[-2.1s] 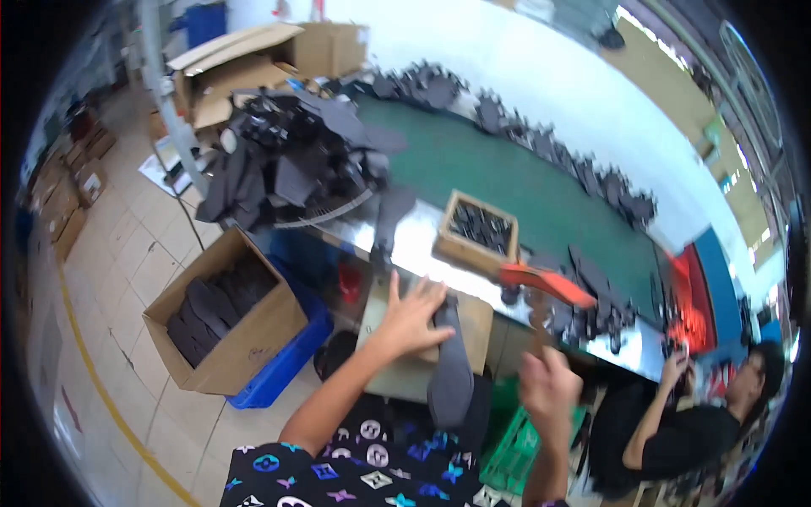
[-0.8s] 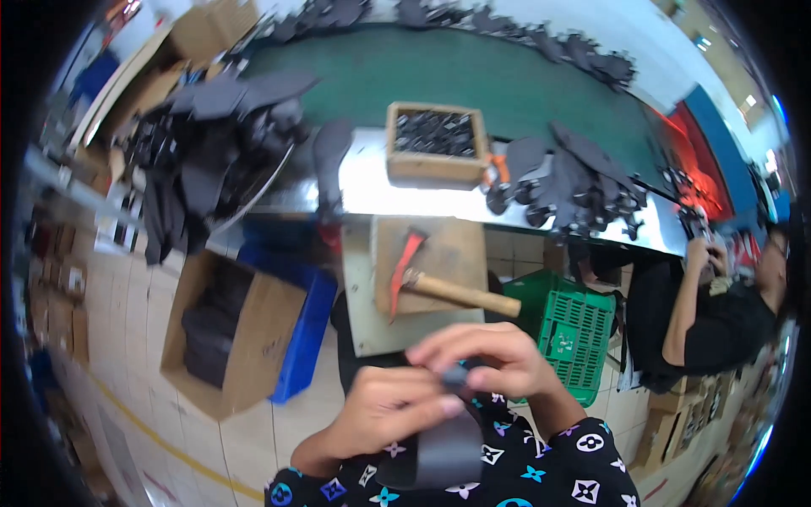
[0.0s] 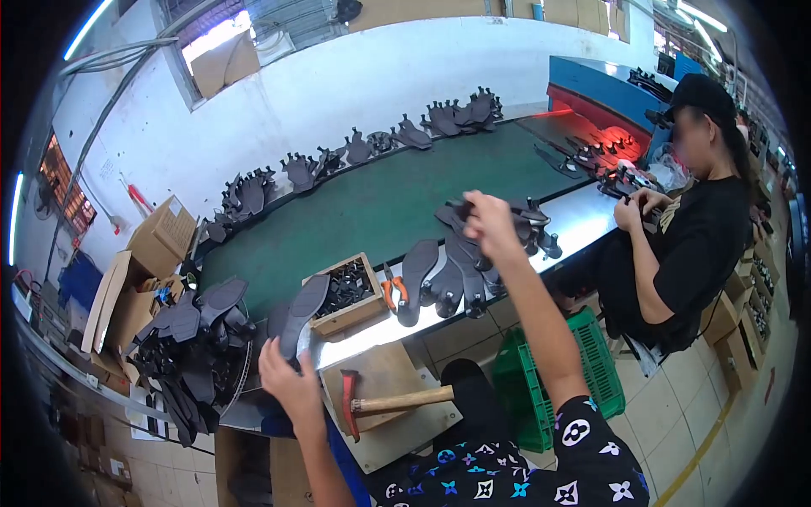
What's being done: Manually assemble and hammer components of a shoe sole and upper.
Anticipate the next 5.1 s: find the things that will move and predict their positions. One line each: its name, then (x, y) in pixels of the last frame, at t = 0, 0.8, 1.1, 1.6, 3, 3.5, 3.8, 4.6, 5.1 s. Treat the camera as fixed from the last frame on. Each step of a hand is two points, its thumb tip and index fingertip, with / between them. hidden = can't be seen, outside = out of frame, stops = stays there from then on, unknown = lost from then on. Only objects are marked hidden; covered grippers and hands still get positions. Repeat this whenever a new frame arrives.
red-headed hammer with wooden handle: (380, 403) (504, 368) (553, 383) (542, 384) (391, 342) (359, 365) (369, 345) (368, 370) (397, 358)
black heeled shoe sole: (302, 313) (292, 321) (306, 301) hidden (280, 345) stops
black heeled shoe sole: (461, 226) (381, 408) (378, 411) (378, 411) (385, 411) (405, 422) (407, 419) (408, 423) (423, 438)
small black heel tip: hidden hidden hidden hidden hidden hidden (364, 368) (372, 384) (378, 396)
left hand: (300, 357)/(270, 345) (361, 398)/(341, 389) (321, 313)/(300, 300) (307, 309)/(300, 297) (352, 359)/(342, 353) (364, 377)/(356, 364) (364, 377)/(359, 364) (376, 385)/(327, 355) (382, 412)/(384, 403)
right hand: (460, 202)/(465, 209) (511, 389)/(527, 389) (529, 399)/(533, 411) (513, 384)/(517, 396) (373, 370)/(372, 358) (370, 372)/(363, 360) (375, 367)/(370, 353) (386, 393)/(376, 370) (396, 376)/(384, 350)

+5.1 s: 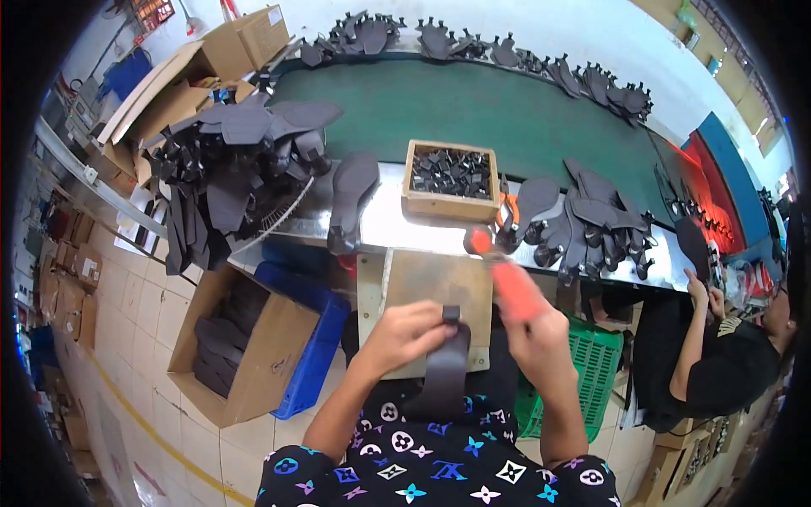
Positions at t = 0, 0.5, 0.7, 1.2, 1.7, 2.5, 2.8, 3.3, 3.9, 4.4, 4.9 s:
red-headed hammer with wooden handle: (511, 289) (454, 322) (454, 322) (454, 322) (454, 322) (454, 322) (454, 322) (454, 322) (486, 344) (592, 391) (550, 342)
black heeled shoe sole: (444, 370) (467, 469) (471, 493) outside (456, 394) (585, 392) stops
black heeled shoe sole: hidden hidden hidden hidden hidden (597, 211) (597, 209) (616, 183) (393, 386) (421, 349) (421, 349)
small black heel tip: (451, 313) (475, 407) (487, 432) (497, 456) (461, 342) hidden hidden hidden hidden hidden hidden
left hand: (448, 334)/(452, 324) (463, 429)/(479, 433) (467, 452)/(491, 455) (472, 471)/(473, 475) (466, 353)/(463, 307) (430, 258)/(422, 253) (421, 273)/(415, 268) (443, 283)/(421, 229) (381, 322)/(355, 280) (444, 194)/(447, 182) (455, 186)/(455, 182)
right hand: (496, 307)/(503, 272) (482, 419)/(463, 395) (492, 441)/(467, 420) (496, 461)/(487, 435) (512, 413)/(474, 361) (623, 269)/(632, 262) (627, 223)/(633, 221) (636, 193)/(646, 174) (517, 358)/(518, 334) (553, 391)/(544, 386) (524, 351)/(518, 345)

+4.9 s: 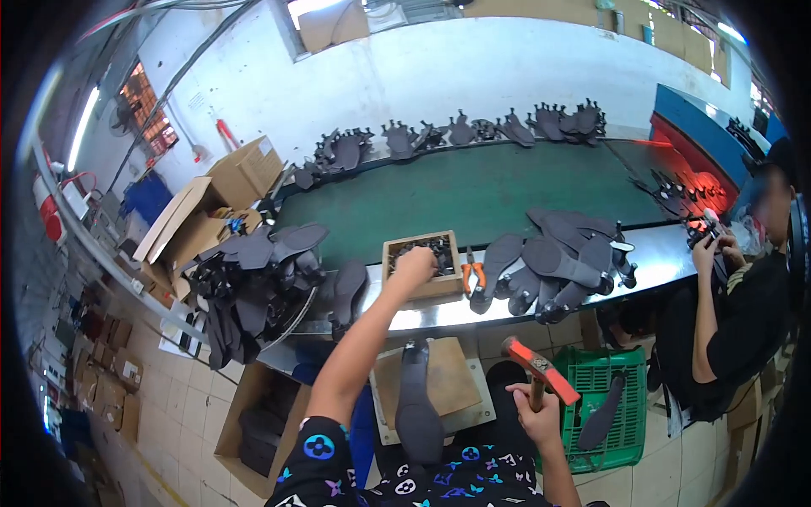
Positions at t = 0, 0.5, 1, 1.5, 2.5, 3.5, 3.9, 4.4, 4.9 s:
red-headed hammer with wooden handle: (539, 380) (561, 362) (499, 358) (441, 316) (403, 334) (540, 364) (461, 341) (432, 385) (432, 385)
black heeled shoe sole: (417, 408) (417, 408) (417, 408) (425, 410) (432, 415) (438, 414) (442, 439) (441, 501) outside
small black heel tip: hidden (451, 308) (434, 329) (421, 345) (411, 355) (412, 357) (418, 388) (436, 445) (460, 490)
left hand: (433, 272)/(434, 268) (441, 310)/(445, 304) (430, 413)/(436, 379) (423, 354)/(418, 339) (413, 362)/(409, 348) (419, 378)/(382, 330) (414, 407)/(420, 395) (428, 462)/(454, 472) (443, 496)/outside
right hand: (517, 395)/(511, 392) (511, 375)/(508, 360) (449, 414)/(449, 396) (432, 353)/(431, 344) (422, 368)/(418, 349) (446, 394)/(437, 364) (479, 373)/(468, 343) (439, 454)/(419, 439) (461, 488)/(452, 472)

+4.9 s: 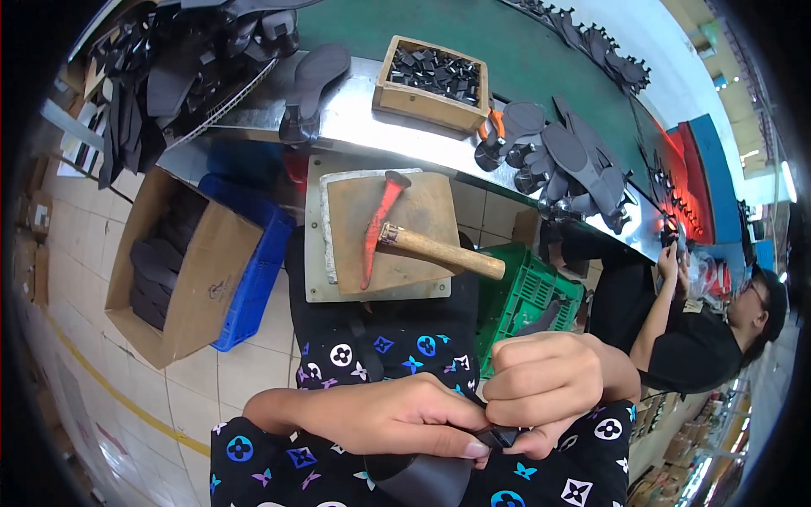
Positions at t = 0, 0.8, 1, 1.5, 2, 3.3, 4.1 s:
black heeled shoe sole: (428, 473) (538, 334) (557, 313) (582, 324) (522, 398) (488, 431) (472, 432)
small black heel tip: (499, 437) hidden hidden hidden (506, 336) (497, 402) (491, 378)
left hand: (477, 447)/(481, 453) (500, 344)/(506, 275) (483, 326)/(493, 274) (514, 301)/(531, 245) (488, 360)/(480, 284) (475, 422)/(494, 422) (463, 399)/(470, 401)
right hand: (507, 439)/(491, 410) (573, 320)/(575, 304) (587, 346)/(587, 340) (600, 319)/(610, 307) (526, 354)/(492, 322) (507, 407)/(486, 374) (504, 392)/(494, 357)

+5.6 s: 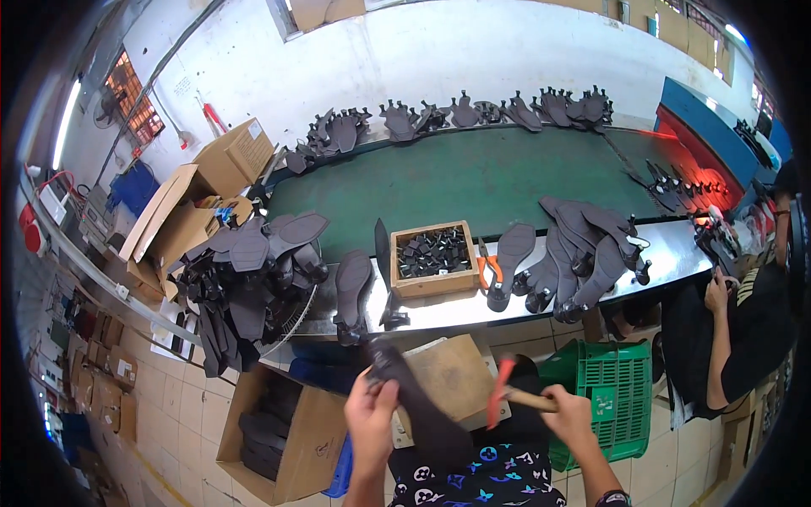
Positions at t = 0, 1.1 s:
red-headed hammer with wooden handle: (517, 395) (582, 379)
black heeled shoe sole: (424, 412) (437, 391)
left hand: (396, 382)/(387, 364) (432, 260)/(430, 256)
right hand: (544, 409)/(547, 396) (562, 386)/(554, 396)

